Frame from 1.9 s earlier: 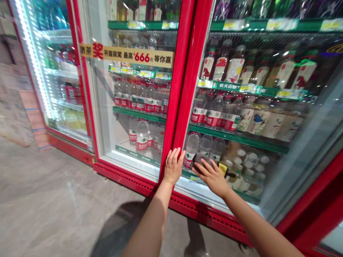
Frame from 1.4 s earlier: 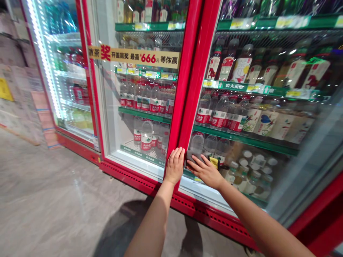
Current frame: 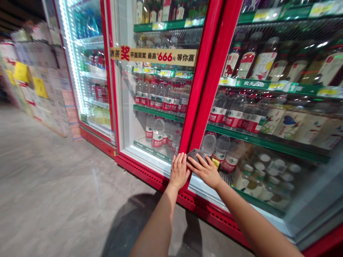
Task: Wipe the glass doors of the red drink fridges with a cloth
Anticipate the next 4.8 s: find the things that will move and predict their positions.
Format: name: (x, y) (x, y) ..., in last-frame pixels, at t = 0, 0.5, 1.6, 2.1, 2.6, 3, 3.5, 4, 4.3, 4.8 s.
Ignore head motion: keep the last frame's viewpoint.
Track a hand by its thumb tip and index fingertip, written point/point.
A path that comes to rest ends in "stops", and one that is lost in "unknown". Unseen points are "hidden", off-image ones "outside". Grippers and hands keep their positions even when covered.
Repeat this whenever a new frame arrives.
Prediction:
gray and yellow cleaning cloth: (201, 159) (202, 161) (210, 164) (219, 172) (234, 176) (251, 172) (259, 182) (267, 181) (299, 186) (313, 194)
left hand: (187, 167)/(186, 153) (190, 170)/(186, 157) (191, 163)/(194, 154) (196, 160)/(202, 151) (209, 162)/(217, 153) (216, 160)/(225, 152) (227, 162)/(238, 153) (237, 168)/(248, 157) (243, 170)/(253, 158) (253, 178)/(265, 164)
right hand: (195, 169)/(186, 164) (198, 171)/(188, 165) (203, 173)/(194, 166) (213, 179)/(204, 172) (229, 183)/(219, 173) (241, 176)/(234, 164) (250, 186)/(241, 174) (260, 189)/(250, 176) (284, 193)/(282, 178) (294, 199)/(298, 184)

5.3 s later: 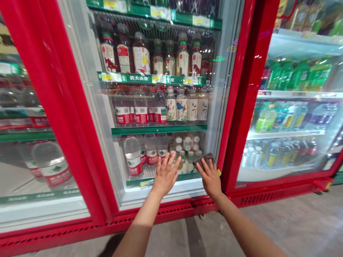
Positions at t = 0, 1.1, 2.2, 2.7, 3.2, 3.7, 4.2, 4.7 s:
gray and yellow cleaning cloth: (207, 163) (223, 155) (211, 162) (200, 163) (192, 165) (189, 167) (185, 171) (178, 178)
left hand: (178, 173)/(181, 158) (182, 174)/(188, 160) (180, 174)/(188, 161) (173, 177)/(179, 165) (162, 182)/(162, 168) (151, 188)/(148, 174) (150, 189)/(149, 175) (141, 193)/(139, 178)
right hand: (206, 171)/(197, 162) (218, 163)/(219, 151) (208, 174)/(202, 163) (199, 174)/(189, 165) (190, 175)/(178, 168) (186, 177)/(174, 170) (181, 179)/(170, 177) (176, 187)/(164, 185)

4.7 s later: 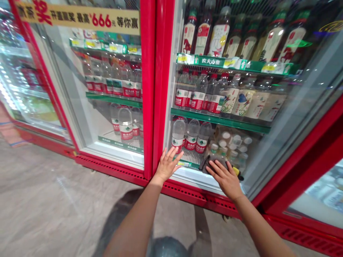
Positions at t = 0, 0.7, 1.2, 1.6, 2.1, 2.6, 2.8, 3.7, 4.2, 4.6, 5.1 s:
gray and yellow cleaning cloth: (220, 167) (200, 154) (196, 151) (181, 151) (174, 154) (177, 162) (169, 145) (168, 161) (176, 172) (175, 175) (179, 174)
left hand: (181, 166)/(183, 153) (170, 163)/(174, 152) (156, 160)/(158, 150) (158, 162)/(156, 149) (157, 167)/(155, 154) (154, 168)/(153, 153) (153, 168)/(150, 154) (154, 177)/(151, 162) (149, 178)/(152, 165) (151, 176)/(154, 162) (156, 173)/(161, 160)
right hand: (215, 174)/(204, 167) (195, 164)/(187, 154) (190, 162)/(181, 153) (174, 160)/(165, 154) (168, 163)/(159, 158) (169, 169)/(162, 166) (164, 156)/(154, 150) (161, 170)/(153, 165) (171, 180)/(162, 176) (171, 183)/(163, 179) (174, 184)/(166, 178)

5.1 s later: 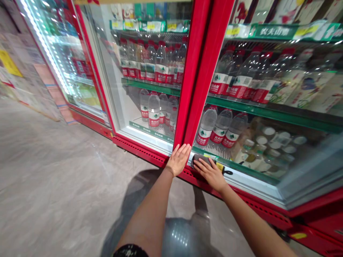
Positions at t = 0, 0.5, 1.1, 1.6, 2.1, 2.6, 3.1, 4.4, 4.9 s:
gray and yellow cleaning cloth: (207, 163) (219, 168) (233, 177) (250, 184) (263, 185) (273, 192) (285, 190) (288, 194) (287, 198)
left hand: (184, 159)/(191, 147) (192, 158)/(201, 147) (204, 158)/(217, 150) (217, 162)/(234, 157) (227, 167)/(246, 163) (234, 168)/(253, 167) (241, 171)/(262, 172) (241, 171)/(263, 171) (234, 170)/(257, 171)
right hand: (202, 172)/(194, 166) (215, 175)/(206, 168) (229, 181)/(219, 175) (243, 188)/(232, 181) (258, 190)/(247, 181) (267, 197)/(257, 188) (285, 197)/(269, 186) (293, 187)/(315, 191) (282, 203)/(267, 192)

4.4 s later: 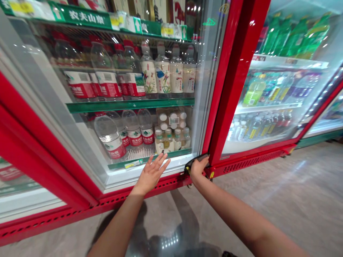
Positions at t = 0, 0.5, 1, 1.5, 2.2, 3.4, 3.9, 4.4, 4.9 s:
gray and yellow cleaning cloth: (196, 163) (197, 167) (185, 171) (175, 175) (156, 176) (129, 193) (73, 176) (94, 188) (114, 205)
left hand: (158, 171)/(170, 161) (153, 175)/(166, 165) (142, 177)/(153, 165) (126, 183)/(137, 169) (105, 187)/(119, 172) (65, 212)/(77, 188) (56, 212)/(52, 190) (65, 223)/(63, 200) (73, 225)/(76, 203)
right hand: (196, 157)/(206, 151) (196, 173)/(186, 172) (183, 180)/(174, 182) (172, 184)/(161, 187) (151, 188)/(138, 188) (121, 213)/(115, 214) (74, 191)/(45, 199) (96, 204)/(69, 209) (108, 223)/(92, 228)

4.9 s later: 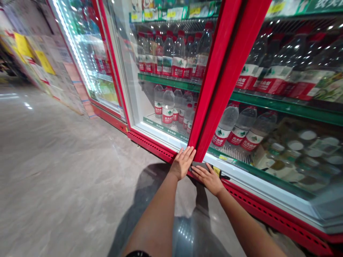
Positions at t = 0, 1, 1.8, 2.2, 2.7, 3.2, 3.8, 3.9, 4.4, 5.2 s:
gray and yellow cleaning cloth: (206, 170) (246, 76) (252, 92) (247, 60) (260, 31) (264, 60) (283, 74) (271, 105) (249, 46) hidden
left hand: (189, 162)/(195, 151) (204, 125)/(211, 106) (208, 126)/(213, 109) (208, 125)/(214, 107) (211, 118)/(216, 98) (212, 118)/(219, 98) (214, 118)/(223, 98) (214, 119)/(223, 98) (211, 109)/(223, 88) outside
right hand: (198, 178)/(190, 172) (232, 99)/(225, 80) (240, 106)/(232, 97) (235, 82)/(221, 71) (237, 63)/(226, 42) (238, 86)/(234, 66) (259, 100)/(251, 82) (255, 122)/(239, 111) (235, 67)/(220, 58) outside

